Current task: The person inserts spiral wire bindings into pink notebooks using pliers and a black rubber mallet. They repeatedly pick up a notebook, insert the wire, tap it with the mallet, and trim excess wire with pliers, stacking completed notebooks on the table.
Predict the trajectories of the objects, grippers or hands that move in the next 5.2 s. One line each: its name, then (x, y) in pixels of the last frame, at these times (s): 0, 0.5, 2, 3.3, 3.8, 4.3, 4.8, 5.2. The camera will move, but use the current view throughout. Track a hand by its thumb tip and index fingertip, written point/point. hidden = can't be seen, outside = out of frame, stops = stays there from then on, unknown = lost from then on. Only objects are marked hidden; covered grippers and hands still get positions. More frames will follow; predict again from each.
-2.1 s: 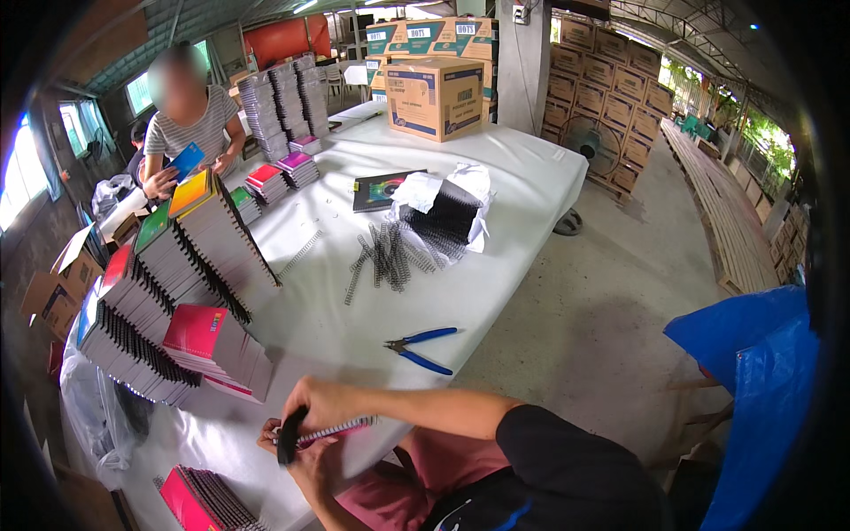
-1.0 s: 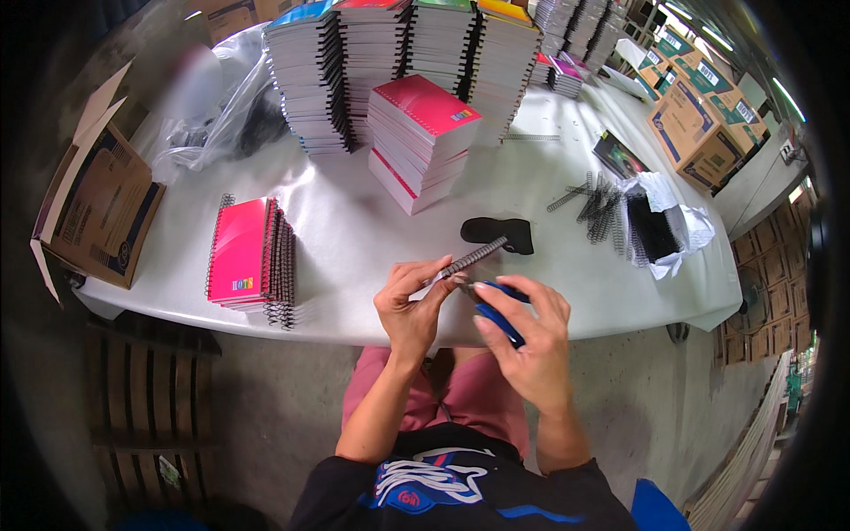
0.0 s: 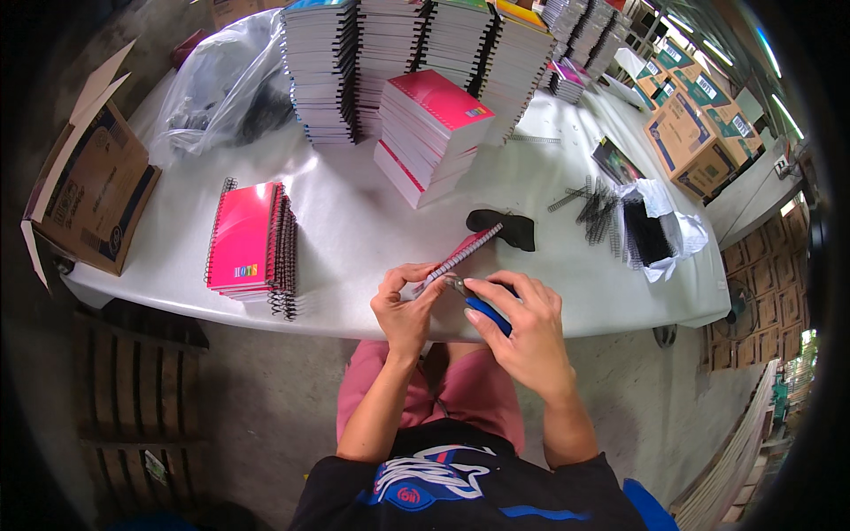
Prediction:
blue-handled pliers: (481, 305) (472, 331) (563, 285) stops
pink notebook: (456, 259) (454, 253) (253, 230) (240, 234) stops
pink notebook: (441, 101) (441, 101) (441, 101) (441, 101) (444, 98) (455, 108) (478, 72) (500, 80)
black spiral wire coil: (464, 254) (466, 245) (224, 221) hidden hidden hidden hidden hidden
black spiral wire coil: hidden hidden hidden hidden hidden (518, 146) (526, 125) (541, 131)
left hand: (445, 278)/(433, 269) (442, 287)/(433, 279) (232, 261)/(226, 243) (419, 267)/(402, 241) (440, 180)/(402, 134) (427, 101)/(392, 91) (433, 85)/(412, 50) (423, 107)/(413, 68)
right hand: (473, 317)/(474, 284) (470, 316)/(457, 308) (268, 204)/(279, 157) (514, 98)/(509, 100) (458, 113)/(470, 102) (476, 122)/(477, 120) (497, 106)/(497, 92) (515, 107)/(518, 97)

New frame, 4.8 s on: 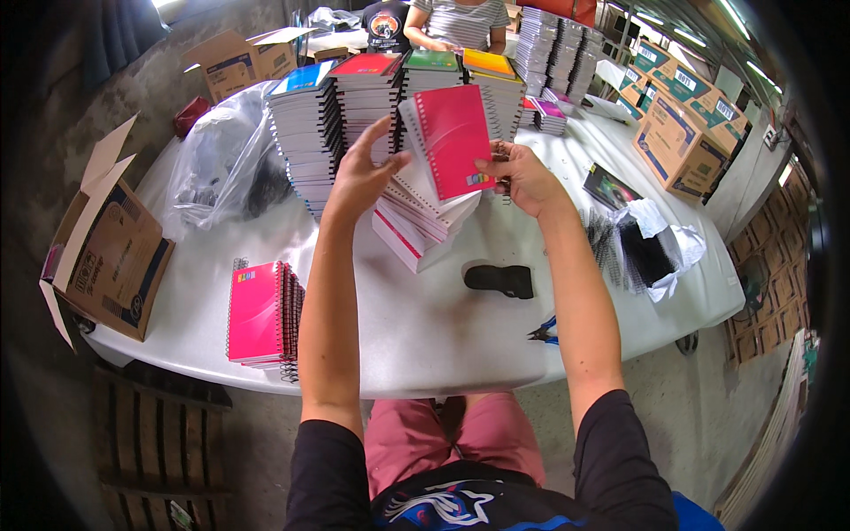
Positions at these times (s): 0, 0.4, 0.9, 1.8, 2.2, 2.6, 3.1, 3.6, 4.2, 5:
black rubber pad tool: (499, 280) (499, 280) (499, 280) (499, 280) (499, 280) (499, 280) (499, 280) (489, 280) (490, 336) (478, 305)
pink notebook: (449, 141) (473, 142) (479, 153) (454, 323) (434, 327) (428, 331) (428, 327) (439, 336) stops
black spiral wire coil: (505, 179) (521, 182) (523, 181) (581, 319) (515, 320) (506, 316) (490, 329) (507, 345) (531, 359) (499, 343)
left hand: (412, 155)/(390, 121) (408, 175)/(394, 138) (403, 125)/(375, 123) (438, 327)/(427, 313) (469, 326)/(433, 313) (464, 335)/(440, 324) (470, 334)/(444, 317) (469, 342)/(436, 318) (471, 345)/(432, 331) (463, 342)/(396, 299)
right hand: (475, 166)/(474, 151) (492, 164)/(495, 151) (489, 183)/(496, 177) (576, 314)/(577, 274) (511, 320)/(503, 307) (493, 320)/(488, 305) (487, 334)/(479, 328) (501, 296)/(491, 275) (492, 329)/(476, 323) (469, 312)/(456, 300)

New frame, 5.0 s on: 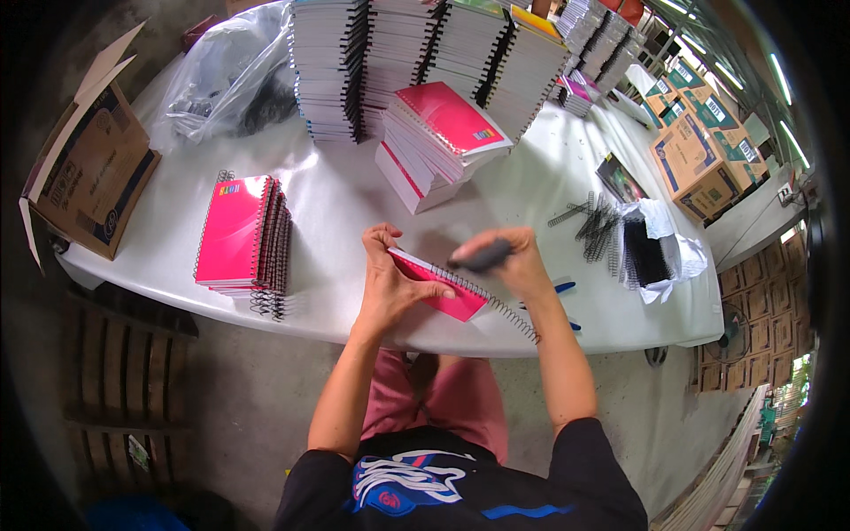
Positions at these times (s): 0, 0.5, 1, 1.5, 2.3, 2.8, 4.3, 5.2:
blue-handled pliers: (563, 297) (563, 297) (563, 297) (495, 312) (471, 321) (556, 302) stops
black rubber pad tool: (483, 256) (431, 262) (477, 244) stops
pink notebook: (441, 287) (436, 288) (442, 282) (436, 257) (418, 244) (255, 273) (228, 228) (228, 228)
pink notebook: (450, 118) (450, 118) (450, 118) (450, 118) (450, 118) (450, 118) (462, 111) (470, 96)
black spiral wire coil: (494, 303) (471, 302) (457, 269) (452, 245) (433, 235) (230, 250) (202, 217) (202, 217)
left hand: (455, 294)/(391, 236) (452, 303)/(390, 245) (417, 262)/(404, 267) (437, 272)/(416, 268) (427, 268)/(406, 269) (209, 329)/(178, 303) (423, 114)/(397, 90) (428, 71)/(415, 60)
right hand: (469, 263)/(458, 247) (444, 262)/(429, 249) (544, 316)/(548, 278) (479, 328)/(487, 290) (465, 330)/(458, 299) (383, 299)/(400, 202) (476, 123)/(485, 118) (481, 114)/(501, 106)

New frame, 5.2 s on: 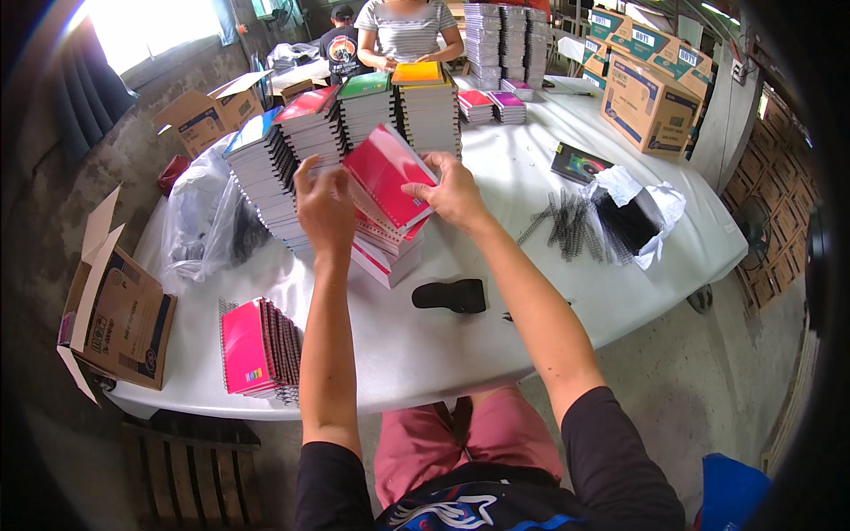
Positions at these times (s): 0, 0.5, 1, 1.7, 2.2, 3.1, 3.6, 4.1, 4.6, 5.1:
black rubber pad tool: (450, 296) (450, 296) (450, 296) (450, 296) (450, 296) (450, 296) (439, 294) (513, 327) (475, 359) (441, 331)
pink notebook: (390, 177) (432, 337) (420, 348) (442, 342) (436, 343) (440, 346) (445, 350) (442, 352) stops
black spiral wire coil: hidden hidden (568, 228) (490, 356) (494, 332) (488, 340) (505, 347) (509, 357) (501, 367) (465, 349)
left hand: (346, 174)/(334, 168) (406, 343)/(415, 322) (426, 359)/(406, 334) (479, 348)/(441, 329) (469, 344)/(434, 332) (473, 348)/(437, 326) (471, 353)/(430, 343) (472, 355)/(431, 349) (470, 355)/(431, 342) (462, 350)/(393, 322)
right hand: (405, 188)/(420, 171) (512, 207)/(528, 185) (569, 225)/(574, 211) (485, 318)/(469, 319) (486, 336)/(483, 325) (484, 331)/(476, 321) (464, 302)/(449, 285) (495, 340)/(487, 336) (478, 330)/(462, 326) (461, 321)/(444, 316)

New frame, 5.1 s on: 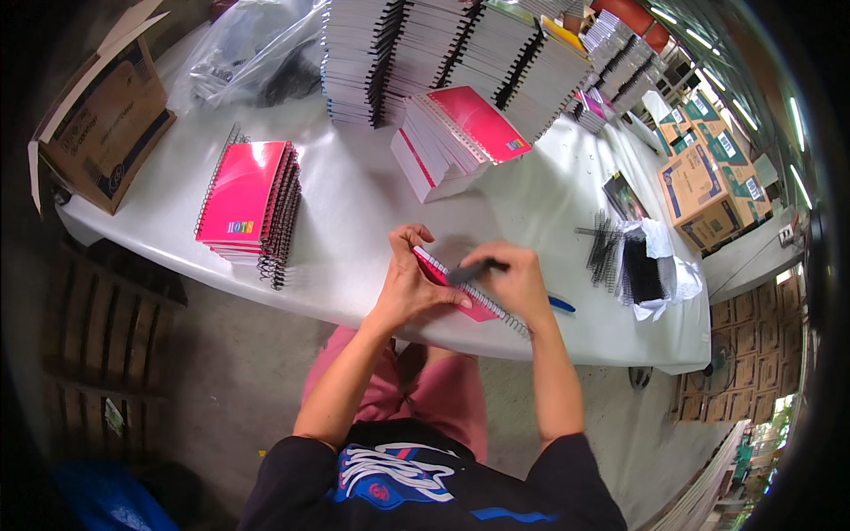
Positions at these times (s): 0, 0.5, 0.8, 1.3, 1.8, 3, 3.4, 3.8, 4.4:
blue-handled pliers: (560, 304) (560, 304) (542, 315) (503, 310) (495, 300) (561, 311) stops
black rubber pad tool: (473, 271) (499, 238) stops
pink notebook: (454, 287) (461, 276) (458, 262) (441, 251) (435, 252) (240, 197) (254, 185) (244, 184) (244, 184)
black spiral wire coil: (486, 301) (469, 264) (466, 253) (462, 245) (440, 236) (207, 203) (224, 167) (216, 174) (216, 174)
left hand: (474, 300)/(419, 236) (443, 263)/(413, 246) (444, 267)/(401, 215) (432, 271)/(402, 235) (413, 254)/(362, 217) (198, 228)/(199, 202) (199, 218)/(217, 193) (181, 242)/(168, 220) (454, 122)/(430, 92)
right hand: (490, 272)/(479, 257) (528, 270)/(540, 236) (523, 327)/(539, 299) (462, 327)/(468, 287) (487, 310)/(491, 284) (220, 180)/(187, 166) (273, 149)/(275, 130) (428, 87)/(449, 59) (484, 128)/(512, 117)

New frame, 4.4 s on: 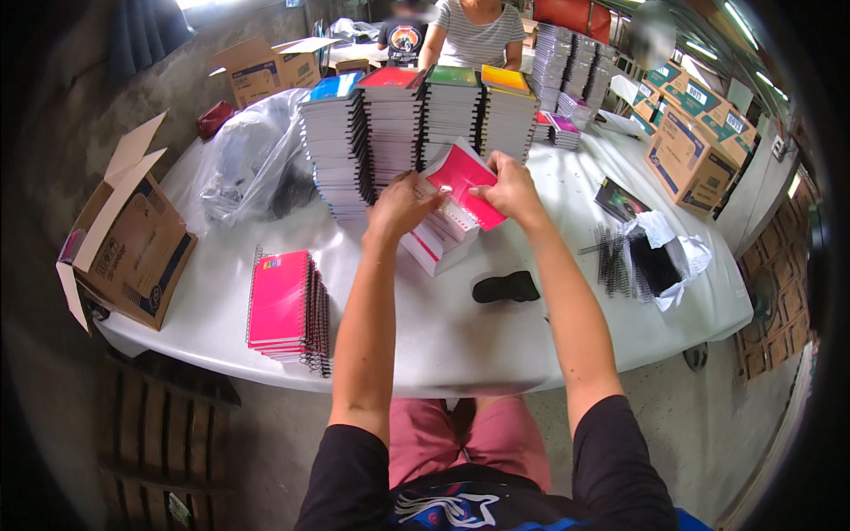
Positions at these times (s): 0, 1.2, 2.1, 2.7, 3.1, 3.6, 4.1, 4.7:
pink notebook: (464, 185) (512, 238) (477, 337) (466, 336) (462, 335) (462, 334) stops
black spiral wire coil: hidden hidden (636, 250) (580, 287) (527, 329) (527, 332) (525, 334) (514, 329)
left hand: (440, 199)/(413, 176) (492, 248)/(489, 215) (512, 345)/(482, 327) (496, 342)/(475, 331) (497, 340)/(475, 330) (497, 341)/(475, 330) (504, 345)/(471, 329) (489, 339)/(474, 320)
right hand: (467, 195)/(488, 176) (543, 221)/(559, 185) (632, 235)/(635, 222) (578, 293)/(568, 274) (517, 336)/(512, 323) (518, 338)/(510, 330) (515, 341)/(509, 328) (501, 334)/(502, 322)

